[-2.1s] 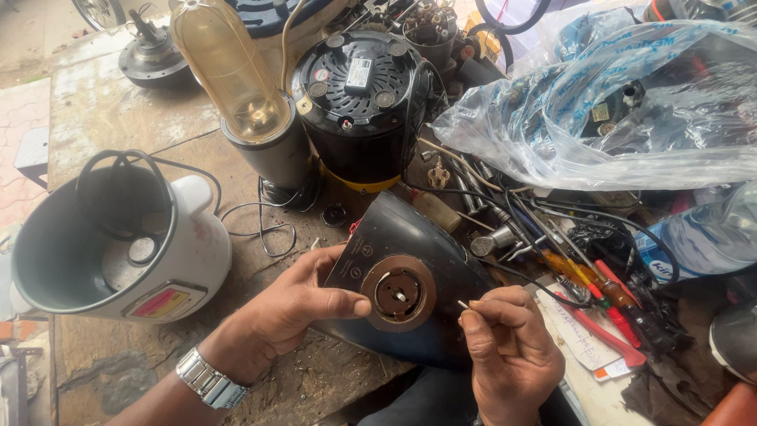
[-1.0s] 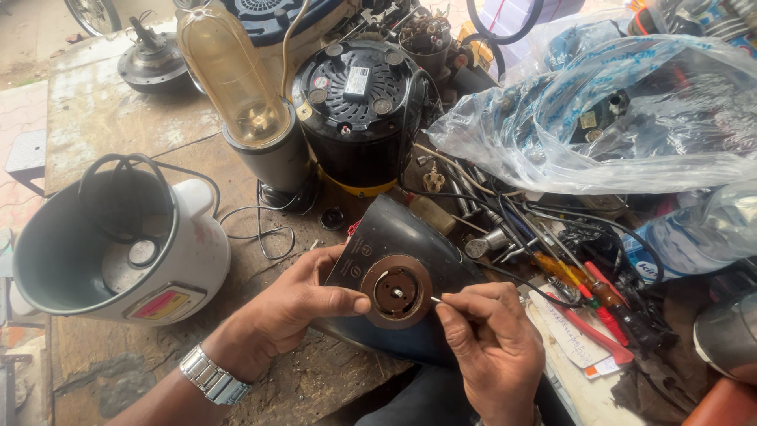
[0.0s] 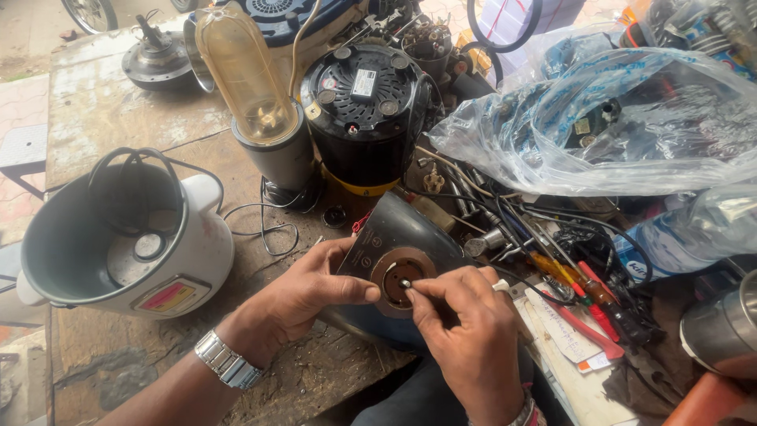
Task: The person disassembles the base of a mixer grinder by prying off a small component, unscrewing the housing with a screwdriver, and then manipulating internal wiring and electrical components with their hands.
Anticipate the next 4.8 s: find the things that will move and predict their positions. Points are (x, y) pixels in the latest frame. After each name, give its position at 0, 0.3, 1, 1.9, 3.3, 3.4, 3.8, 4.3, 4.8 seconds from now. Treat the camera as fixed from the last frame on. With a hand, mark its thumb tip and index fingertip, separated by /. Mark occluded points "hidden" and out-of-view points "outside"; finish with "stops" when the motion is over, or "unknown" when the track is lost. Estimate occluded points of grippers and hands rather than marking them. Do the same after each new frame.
left hand: (370, 295)/(389, 254) (368, 292)/(377, 245) (365, 292)/(371, 245) (367, 297)/(386, 257) (364, 293)/(383, 252) (368, 296)/(389, 257) (366, 294)/(383, 252) (369, 292)/(376, 246) (367, 296)/(382, 251)

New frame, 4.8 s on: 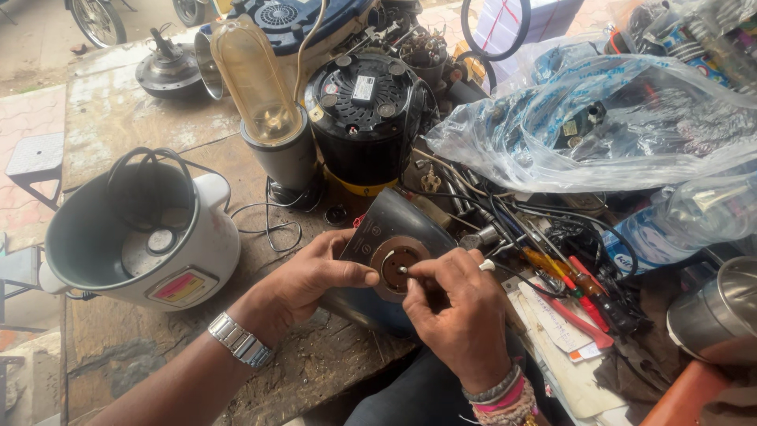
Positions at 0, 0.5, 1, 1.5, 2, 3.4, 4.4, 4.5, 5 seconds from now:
black mixer grinder base: (400, 260) (402, 262) (410, 275) (409, 276) (403, 267) (393, 265) stops
small silver screw: hidden hidden hidden hidden (380, 305) (390, 262) stops
right hand: (411, 283)/(419, 276) (409, 283)/(418, 277) (347, 382)/(353, 374) (309, 357)/(304, 358) (390, 317)/(392, 306) (394, 265)/(397, 257) stops

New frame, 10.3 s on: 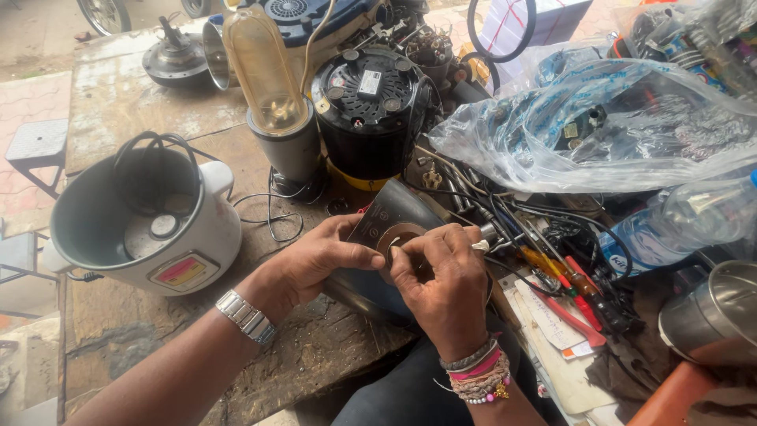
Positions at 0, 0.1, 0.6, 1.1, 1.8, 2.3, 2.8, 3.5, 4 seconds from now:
black mixer grinder base: (395, 250) (395, 251) (395, 250) (395, 248) (394, 250) (393, 251) (393, 251) (381, 265) (377, 273)

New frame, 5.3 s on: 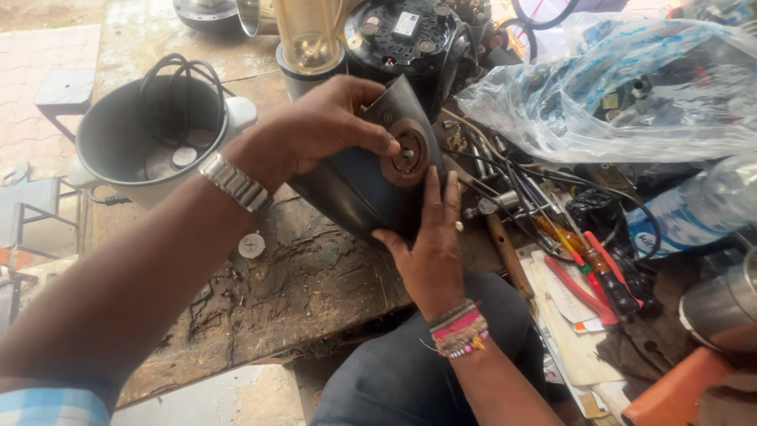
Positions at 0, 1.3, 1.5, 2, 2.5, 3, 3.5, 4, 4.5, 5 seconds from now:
black mixer grinder base: (373, 166) (402, 167) (409, 159) (399, 188) (391, 179) (410, 186) stops
screwdriver with black-taped orange handle: (595, 259) (595, 259) (595, 259) (595, 259) (595, 259) (600, 253) (674, 200) (543, 104) (517, 113) (504, 139)
left hand: (395, 150)/(403, 120) (437, 262)/(444, 225) (442, 262)/(450, 222) (428, 169)/(441, 125) (391, 140)/(393, 117) (387, 157)/(395, 124) (395, 150)/(397, 120) stops
right hand: (374, 234)/(436, 169) (441, 251)/(456, 247) (446, 256)/(450, 253) (439, 201)/(458, 175) (418, 236)/(437, 208) (590, 278)/(609, 255) (706, 195)/outside (573, 89)/outside (543, 97)/(618, 4) (528, 134)/(576, 43)

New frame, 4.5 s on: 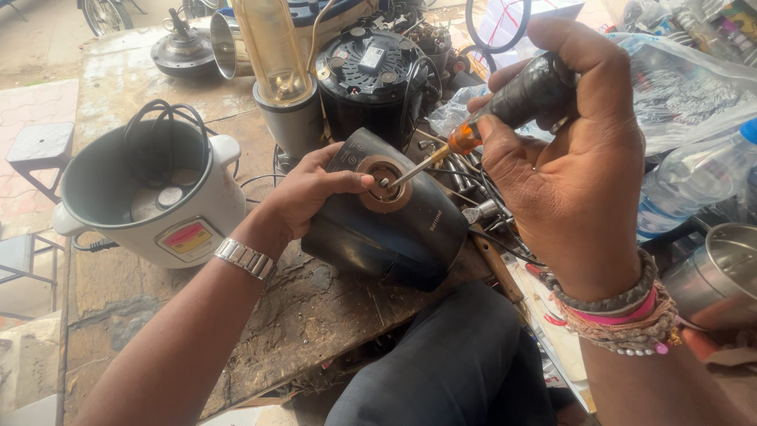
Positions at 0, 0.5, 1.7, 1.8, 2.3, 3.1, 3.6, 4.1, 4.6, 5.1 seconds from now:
screwdriver with black-taped orange handle: (466, 137) (454, 163) (445, 134) (446, 134) (456, 138) (456, 120) (429, 127) (419, 127) (413, 125) (413, 125)
right hand: (486, 122)/(532, 44) (476, 155)/(502, 77) (447, 116)/(490, 9) (440, 118)/(489, 25) (452, 126)/(494, 47) (465, 103)/(524, 1) (442, 126)/(479, 8) (421, 121)/(436, 28) (409, 127)/(449, 6) (410, 121)/(453, 25)

